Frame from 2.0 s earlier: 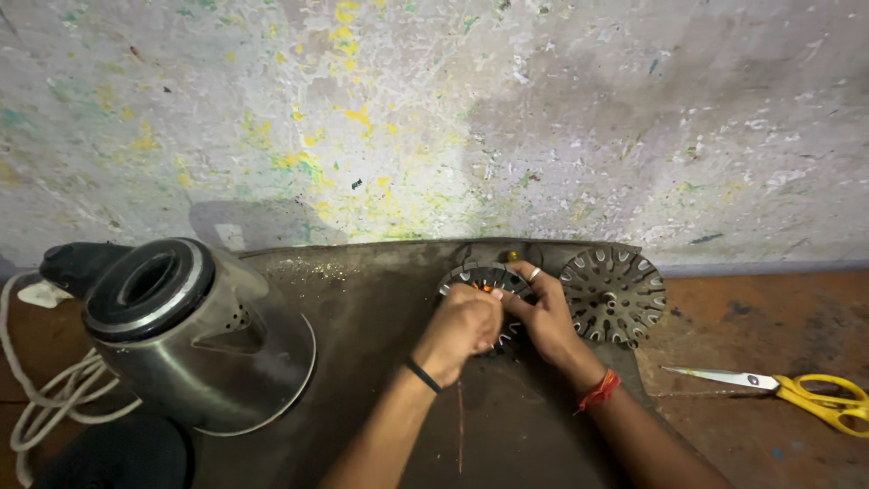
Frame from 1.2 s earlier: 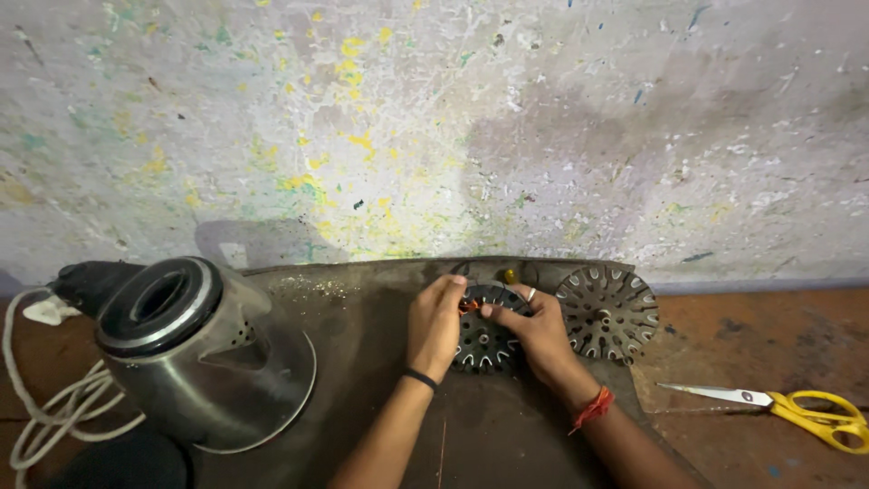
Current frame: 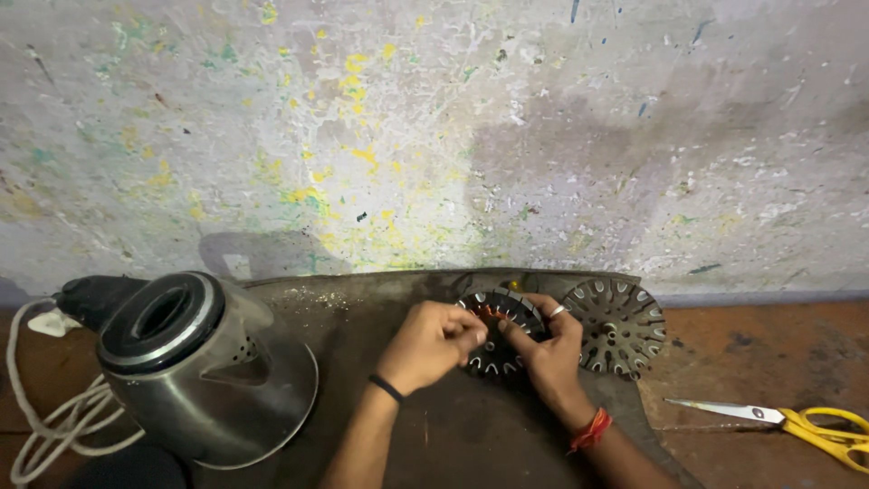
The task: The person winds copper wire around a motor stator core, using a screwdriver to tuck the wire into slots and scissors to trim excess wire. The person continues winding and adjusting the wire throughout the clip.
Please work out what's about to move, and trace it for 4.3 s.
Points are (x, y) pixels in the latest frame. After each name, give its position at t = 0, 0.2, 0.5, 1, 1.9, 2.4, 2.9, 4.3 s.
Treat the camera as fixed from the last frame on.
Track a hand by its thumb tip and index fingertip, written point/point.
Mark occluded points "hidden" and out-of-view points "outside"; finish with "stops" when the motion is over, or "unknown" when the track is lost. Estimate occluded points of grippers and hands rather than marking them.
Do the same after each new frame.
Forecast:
stator core with copper windings: (494, 334) (495, 334) (484, 331) (451, 335) (442, 338) (439, 338) (449, 340) (451, 339)
yellow-handled screwdriver: (515, 287) (515, 287) (515, 287) (539, 329) (518, 377) (525, 357) (595, 299) (586, 302)
thin copper wire strand: (426, 428) (440, 407) (428, 409) (408, 412) stops
left hand: (486, 334)/(486, 336) (486, 374)/(489, 371) (502, 333)/(471, 272) (445, 301)/(450, 276) (440, 291)/(459, 279) (426, 277)/(449, 273) (450, 299)/(473, 285) (457, 303)/(478, 291)
right hand: (504, 322)/(512, 302) (505, 321)/(514, 301) (493, 329)/(508, 286) (533, 358)/(555, 357) (543, 365)/(559, 357) (537, 367)/(539, 365) (528, 310)/(527, 300) (522, 301)/(523, 302)

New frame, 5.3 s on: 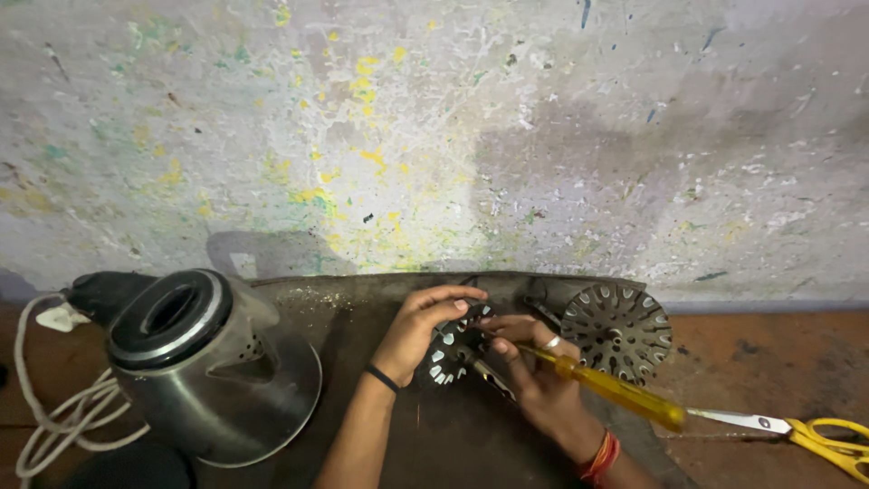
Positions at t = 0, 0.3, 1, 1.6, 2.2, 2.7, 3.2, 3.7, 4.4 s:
stator core with copper windings: (459, 344) (456, 343) (449, 339) (496, 362) (484, 344) stops
yellow-handled screwdriver: (584, 375) (579, 367) (618, 323) (554, 360) (572, 371) (594, 384) stops
thin copper wire strand: (418, 411) (418, 411) (418, 411) hidden hidden hidden hidden (455, 420) hidden
left hand: (462, 307)/(481, 297) (461, 305)/(480, 297) (441, 300)/(467, 295) (509, 357)/(514, 322) (466, 310)/(468, 302) (478, 313)/(473, 305) (485, 320)/(476, 304) (464, 303)/(474, 301) (469, 416)/(459, 412)
right hand: (496, 340)/(495, 335) (498, 339)/(495, 335) (536, 307)/(532, 307) (568, 341)/(562, 326) (502, 365)/(493, 343) (483, 375)/(495, 377) (450, 458)/(462, 452) (490, 389)/(463, 362) (493, 361)/(499, 359)

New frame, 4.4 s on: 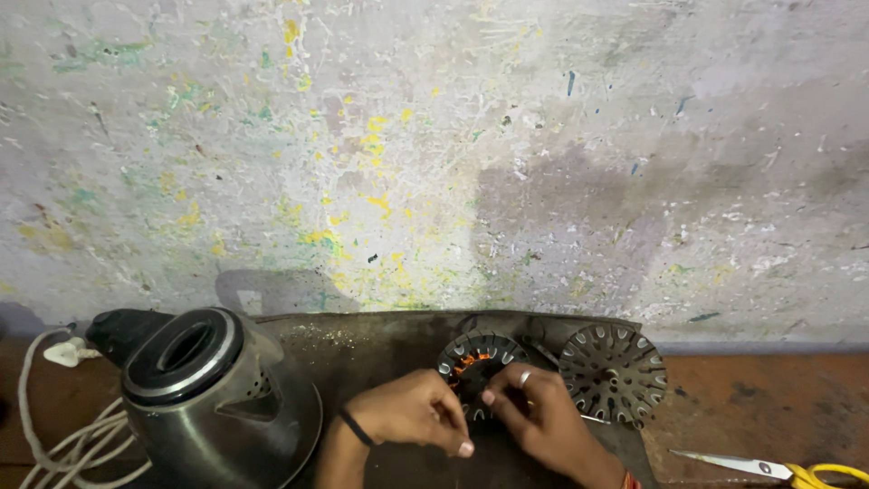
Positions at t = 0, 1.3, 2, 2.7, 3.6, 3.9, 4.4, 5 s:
thin copper wire strand: hidden (463, 448) (475, 428) (456, 450) (467, 456) (474, 473) hidden hidden
left hand: (467, 451)/(458, 447) (477, 343)/(478, 318) (466, 369)/(489, 364) (484, 363)/(484, 317) (483, 361)/(484, 324) (479, 346)/(482, 326) (449, 323)/(455, 324) (465, 330)/(472, 333)
right hand: (490, 395)/(496, 393) (504, 362)/(505, 347) (511, 358)/(509, 351) (497, 357)/(502, 343) (484, 372)/(491, 371) (473, 398)/(480, 395) (481, 409)/(487, 404) (443, 445)/(449, 436)

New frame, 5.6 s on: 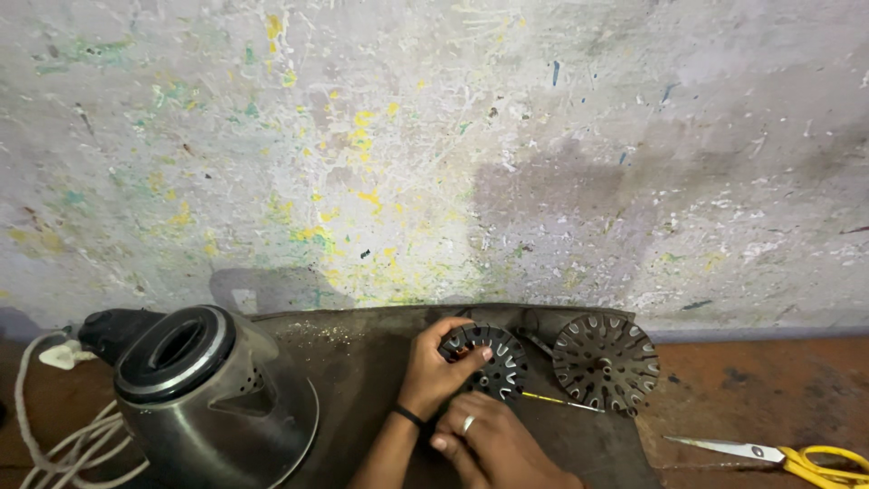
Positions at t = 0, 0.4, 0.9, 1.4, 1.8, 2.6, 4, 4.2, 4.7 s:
stator core with copper windings: (482, 367) (483, 370) (485, 372) (476, 364) (481, 367) (479, 366) (437, 404) (439, 406) (451, 410)
left hand: (487, 352)/(476, 329) (488, 352)/(476, 332) (488, 350)/(477, 332) (477, 343)/(465, 326) (451, 328)/(466, 325) (453, 328)/(466, 326) (443, 343)/(456, 348) (450, 344)/(465, 351) (458, 353)/(471, 355)
right hand: (439, 444)/(450, 439) (425, 461)/(446, 453) (421, 470)/(445, 460) (429, 479)/(453, 476) (442, 481)/(468, 482) (623, 313)/(616, 345) (479, 448)/(506, 472) (478, 410)/(484, 397) (471, 403)/(466, 387)

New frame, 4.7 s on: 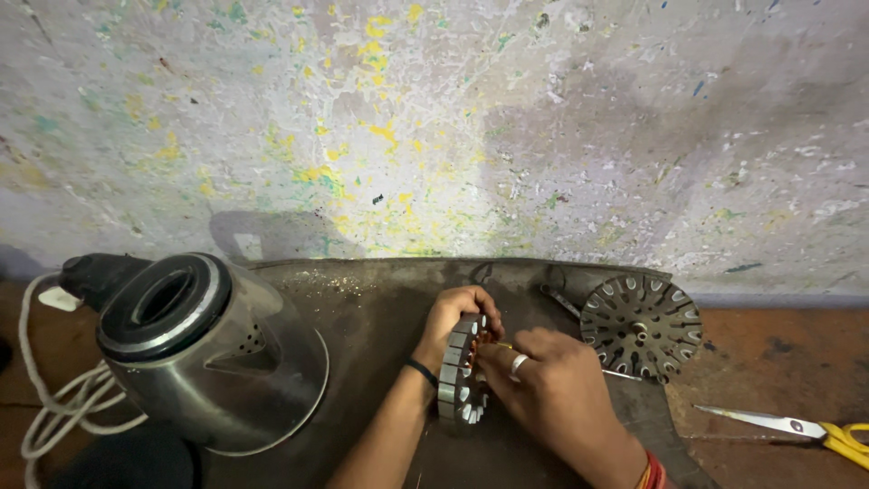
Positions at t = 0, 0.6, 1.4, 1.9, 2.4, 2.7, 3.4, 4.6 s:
stator core with copper windings: (464, 371) (471, 362) (467, 365) (477, 365) (507, 359) (503, 356) (507, 337) (509, 338)
thin copper wire strand: hidden hidden (445, 452) (482, 448) (518, 444) (509, 450) (502, 424) hidden
left hand: (474, 311)/(489, 314) (473, 305)/(485, 305) (452, 280)/(469, 301) (452, 277)/(468, 299) (467, 276)/(474, 307) (465, 268)/(479, 300) (525, 322)/(527, 310) (516, 294)/(515, 287)
right hand: (490, 370)/(485, 352) (490, 368)/(499, 355) (527, 330)/(526, 321) (506, 349)/(506, 337) (535, 341)/(535, 343) (527, 374)/(534, 364) (557, 308)/(561, 304) (603, 312)/(591, 318)

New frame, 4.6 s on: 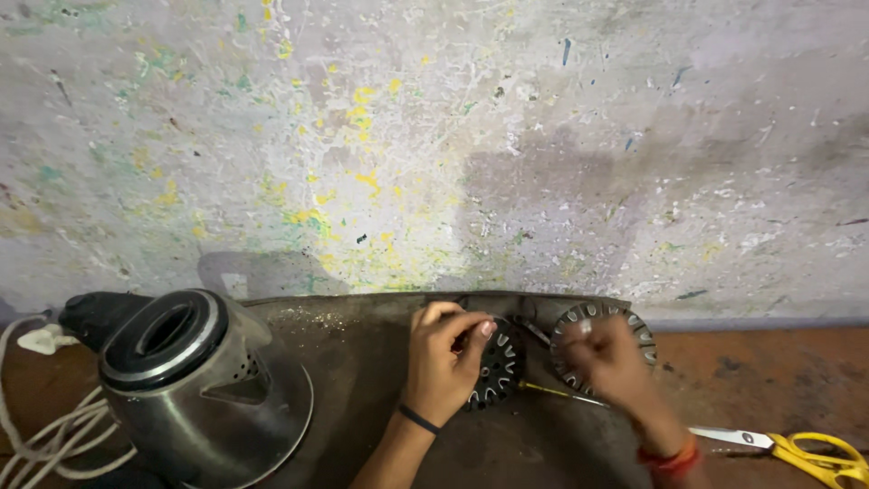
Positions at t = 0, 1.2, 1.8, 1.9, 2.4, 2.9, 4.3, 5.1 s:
yellow-handled scissors: (773, 441) (773, 441) (773, 441) (773, 441) (773, 441) (773, 441) (773, 441) (748, 452)
thin copper wire strand: hidden hidden (467, 458) (462, 457) hidden hidden (515, 412) hidden
left hand: (488, 324)/(487, 318) (492, 327)/(488, 332) (493, 331)/(489, 329) (498, 337)/(494, 336) (497, 336)/(496, 342) (490, 324)/(491, 325) (483, 334)/(481, 331) (479, 330)/(478, 325)
right hand: (566, 339)/(556, 345) (543, 321)/(548, 314) (511, 331)/(507, 306) (513, 330)/(508, 305) (644, 290)/(641, 290) (553, 311)/(548, 322) (559, 294)/(555, 301) (756, 465)/(741, 444)

